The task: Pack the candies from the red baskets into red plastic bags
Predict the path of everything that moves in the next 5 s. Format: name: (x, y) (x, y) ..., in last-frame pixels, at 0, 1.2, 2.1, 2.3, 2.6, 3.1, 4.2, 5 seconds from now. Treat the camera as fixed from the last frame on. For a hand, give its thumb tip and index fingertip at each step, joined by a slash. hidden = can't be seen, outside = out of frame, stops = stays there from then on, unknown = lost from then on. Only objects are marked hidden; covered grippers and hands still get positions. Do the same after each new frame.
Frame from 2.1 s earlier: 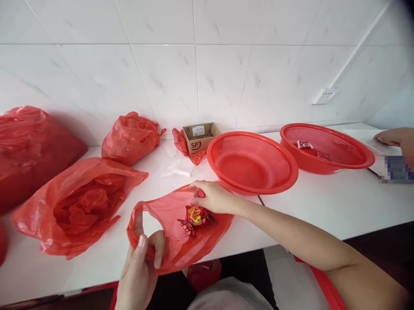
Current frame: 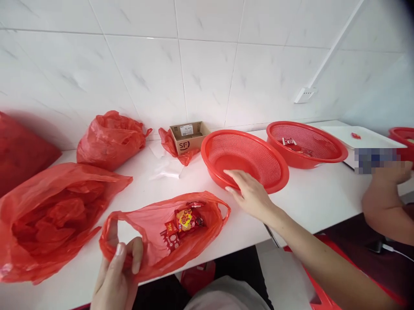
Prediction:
red plastic bag: (168, 235) (154, 220) (180, 218) (179, 228) (196, 217) (176, 219) (168, 212) (178, 191)
left hand: (126, 239)/(129, 219) (21, 156)/(38, 155) (113, 198)/(117, 167) (127, 193)/(129, 159) (160, 213)/(166, 193) (116, 196)/(108, 161) (165, 188)/(170, 191) (144, 202)/(155, 219)
right hand: (231, 190)/(225, 177) (231, 124)/(231, 117) (226, 156)/(219, 148) (221, 166)/(214, 161) (230, 152)/(227, 149) (227, 151)/(223, 147) (166, 160)/(157, 158) (180, 152)/(184, 160)

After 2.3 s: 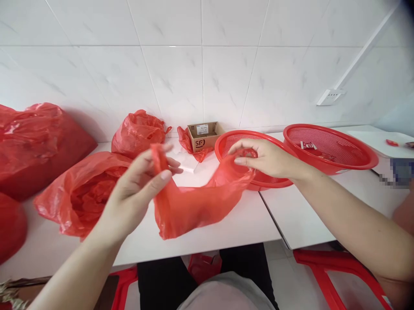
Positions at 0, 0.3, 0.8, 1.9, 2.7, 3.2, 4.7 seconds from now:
red plastic bag: (199, 205) (211, 201) (196, 199) (189, 193) (196, 179) (189, 212) (181, 206)
left hand: (163, 170)/(164, 144) (183, 192)/(187, 177) (154, 172)/(148, 146) (186, 174)/(190, 177) (172, 181)/(178, 198) (191, 171)/(185, 187) (178, 177)/(179, 167)
right hand: (237, 159)/(230, 154) (245, 147)/(242, 145) (243, 146)/(239, 143) (189, 150)/(182, 148) (198, 147)/(201, 154) (181, 159)/(179, 158) (188, 178)/(187, 178)

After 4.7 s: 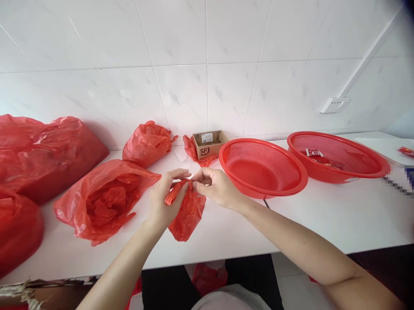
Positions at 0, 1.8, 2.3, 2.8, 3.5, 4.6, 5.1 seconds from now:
red plastic bag: (187, 212) hidden outside hidden hidden hidden hidden
red plastic basket: (263, 168) (263, 168) (263, 168) (263, 168) (263, 168) (274, 169) (329, 162)
red plastic basket: (336, 157) (336, 157) (336, 157) (336, 157) (336, 157) (317, 126) (245, 173)
right hand: (194, 185)/(193, 185) (197, 225)/(198, 228) (199, 224)/(198, 227) (209, 230)/(203, 233) (239, 223)/(232, 222) (352, 167)/(353, 162) (278, 200)/(269, 198)

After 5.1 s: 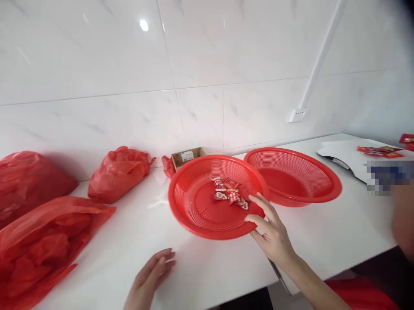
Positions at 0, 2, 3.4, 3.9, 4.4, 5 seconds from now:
red plastic bag: hidden (202, 258) (182, 272) (187, 263) (205, 263) (203, 269)
large red bag of plastic bags: (42, 250) (13, 254) (36, 253) stops
left hand: (162, 257)/(168, 250) (9, 266)/outside (156, 268)/(160, 262) (140, 272)/(142, 248) (187, 283)/(190, 274) (167, 264)/(173, 252)
right hand: (255, 222)/(246, 222) (221, 253)/(222, 243) (218, 255)/(215, 247) (225, 268)/(212, 247) (219, 275)/(205, 247) (225, 270)/(208, 254)

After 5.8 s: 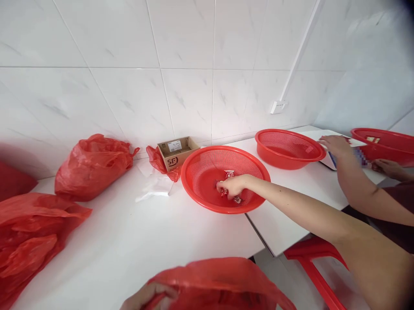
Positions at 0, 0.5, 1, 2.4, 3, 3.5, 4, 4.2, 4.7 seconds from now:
red plastic bag: (199, 257) (198, 261) (186, 259) (186, 255) (179, 264) (182, 261) (181, 259) (181, 258) (177, 265)
handful of red wrapped candies: (224, 189) (191, 232) (184, 244) stops
red candy with white edges: (230, 173) (230, 173) (230, 173) (224, 169) (167, 263) stops
pair of red wrapped candies: hidden (220, 190) (220, 190) (220, 190) (220, 190) (220, 190) (214, 184) (214, 185) (171, 244)
right hand: (231, 200)/(222, 194) (192, 243)/(180, 230) (200, 247)/(186, 226) (224, 173)/(224, 170) (182, 244)/(173, 232) (225, 194)/(219, 175) (220, 192)/(215, 178) (219, 193)/(214, 185) (180, 259)/(173, 237)

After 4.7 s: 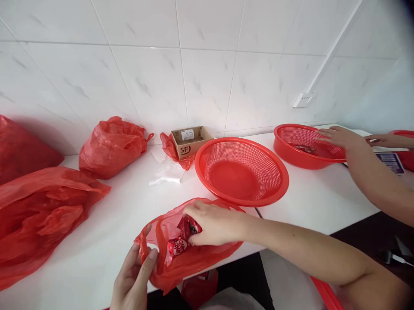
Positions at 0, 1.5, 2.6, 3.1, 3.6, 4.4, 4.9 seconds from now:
red plastic bag: (189, 246) (181, 208) (185, 222) (188, 210) (190, 211) (190, 215) (195, 209)
left hand: (155, 246)/(152, 235) (106, 177)/(107, 164) (182, 165)/(181, 180) (179, 194)/(185, 196) (167, 197)/(175, 190) (177, 209)/(183, 199) (184, 196)/(187, 189)
right hand: (194, 242)/(187, 220) (246, 134)/(248, 128) (191, 169)/(178, 162) (184, 170)/(172, 167) (201, 167)/(204, 178) (200, 188)/(198, 192) (203, 188)/(202, 191)

